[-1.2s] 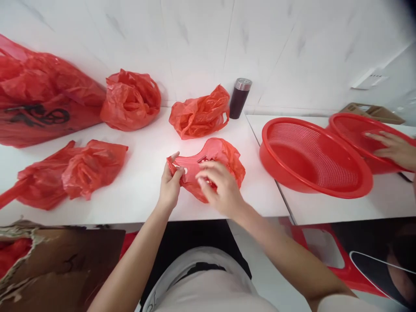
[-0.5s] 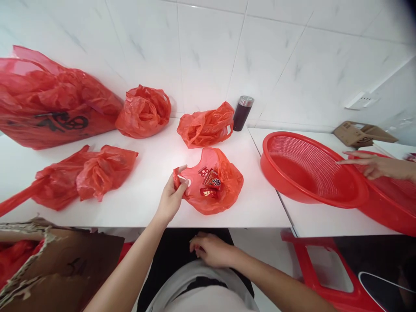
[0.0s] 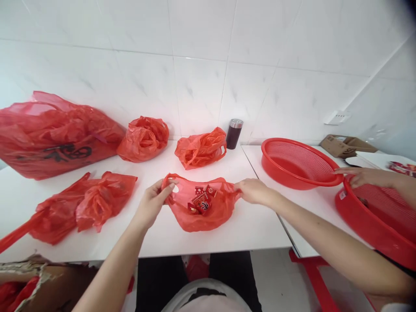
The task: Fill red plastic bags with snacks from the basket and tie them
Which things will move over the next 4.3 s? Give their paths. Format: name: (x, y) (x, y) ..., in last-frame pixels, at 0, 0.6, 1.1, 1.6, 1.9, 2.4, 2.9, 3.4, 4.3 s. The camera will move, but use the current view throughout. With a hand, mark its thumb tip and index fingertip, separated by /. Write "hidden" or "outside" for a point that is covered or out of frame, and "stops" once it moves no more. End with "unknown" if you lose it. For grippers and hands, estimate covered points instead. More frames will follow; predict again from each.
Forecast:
red plastic snack bag: (202, 205) (186, 161) (186, 171) (184, 167) (195, 184) (205, 190) (193, 195) (142, 191) (123, 193)
bunch of empty red plastic bags: (202, 149) (202, 149) (202, 149) (202, 149) (202, 149) (202, 149) (202, 149) (203, 148) (213, 143)
left hand: (176, 184)/(178, 182) (131, 123)/(135, 124) (196, 141)/(194, 151) (188, 164)/(191, 166) (180, 171)/(190, 170) (193, 176)/(200, 169) (177, 188)/(172, 170) (152, 188)/(150, 180) (188, 176)/(182, 159)
right hand: (241, 192)/(233, 193) (245, 130)/(242, 130) (186, 137)/(179, 128) (195, 152)/(187, 146) (194, 159)/(185, 158) (220, 165)/(216, 167) (229, 154)/(226, 150) (219, 137)/(218, 132) (230, 143)/(228, 131)

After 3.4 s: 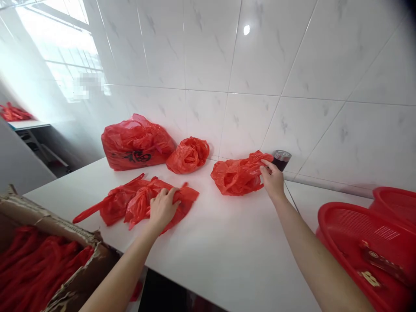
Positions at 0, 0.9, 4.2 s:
red plastic snack bag: (176, 204) (165, 197) (165, 197)
red plastic snack bag: hidden (237, 194) (262, 267)
bunch of empty red plastic bags: (239, 175) (255, 176) (240, 174)
handful of wrapped snacks: (384, 267) (384, 267) (360, 230)
left hand: (184, 204)/(184, 195) (222, 206)/(220, 185) (237, 240)/(231, 230)
right hand: (260, 168)/(259, 162) (276, 183)/(276, 169) (351, 238)/(349, 228)

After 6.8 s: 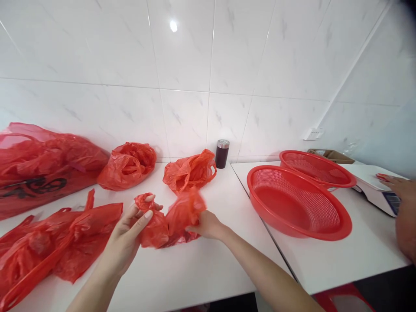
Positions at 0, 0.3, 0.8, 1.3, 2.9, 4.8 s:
red plastic snack bag: (177, 221) (180, 215) (184, 205) (182, 221) (182, 234) hidden
left hand: (152, 209)/(152, 197) (134, 200)/(129, 183) (181, 187)/(183, 171) (184, 173)/(180, 193) (164, 220)/(168, 225) unknown
right hand: (190, 224)/(188, 215) (201, 204)/(203, 198) (173, 160)/(184, 169) (190, 180)/(191, 183) (193, 221)/(199, 217) (276, 210)/(268, 204)

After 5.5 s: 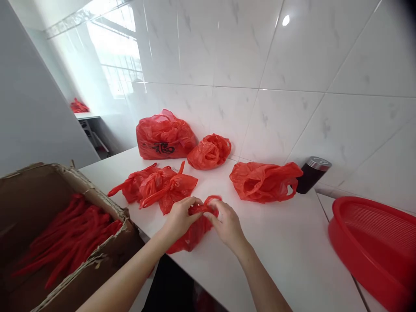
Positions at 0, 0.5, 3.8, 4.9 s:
red plastic snack bag: (192, 227) (189, 214) hidden hidden
left hand: (202, 212)/(202, 208) (189, 210)/(189, 200) (131, 166)/(132, 172) unknown
right hand: (210, 211)/(211, 204) (211, 202)/(209, 201) (205, 219)/(210, 219) unknown

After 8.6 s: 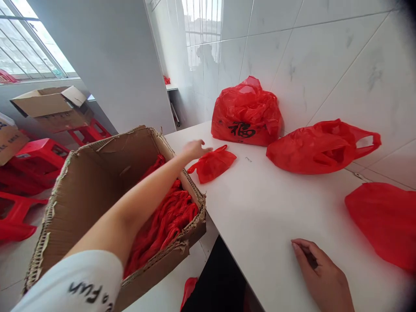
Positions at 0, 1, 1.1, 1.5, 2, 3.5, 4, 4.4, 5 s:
red plastic snack bag: hidden hidden hidden hidden hidden (376, 247) outside outside outside
right hand: (294, 247)/(293, 246) (294, 249)/(296, 246) (295, 249)/(296, 246) (292, 244)/(291, 243) (345, 255)/(335, 252) unknown

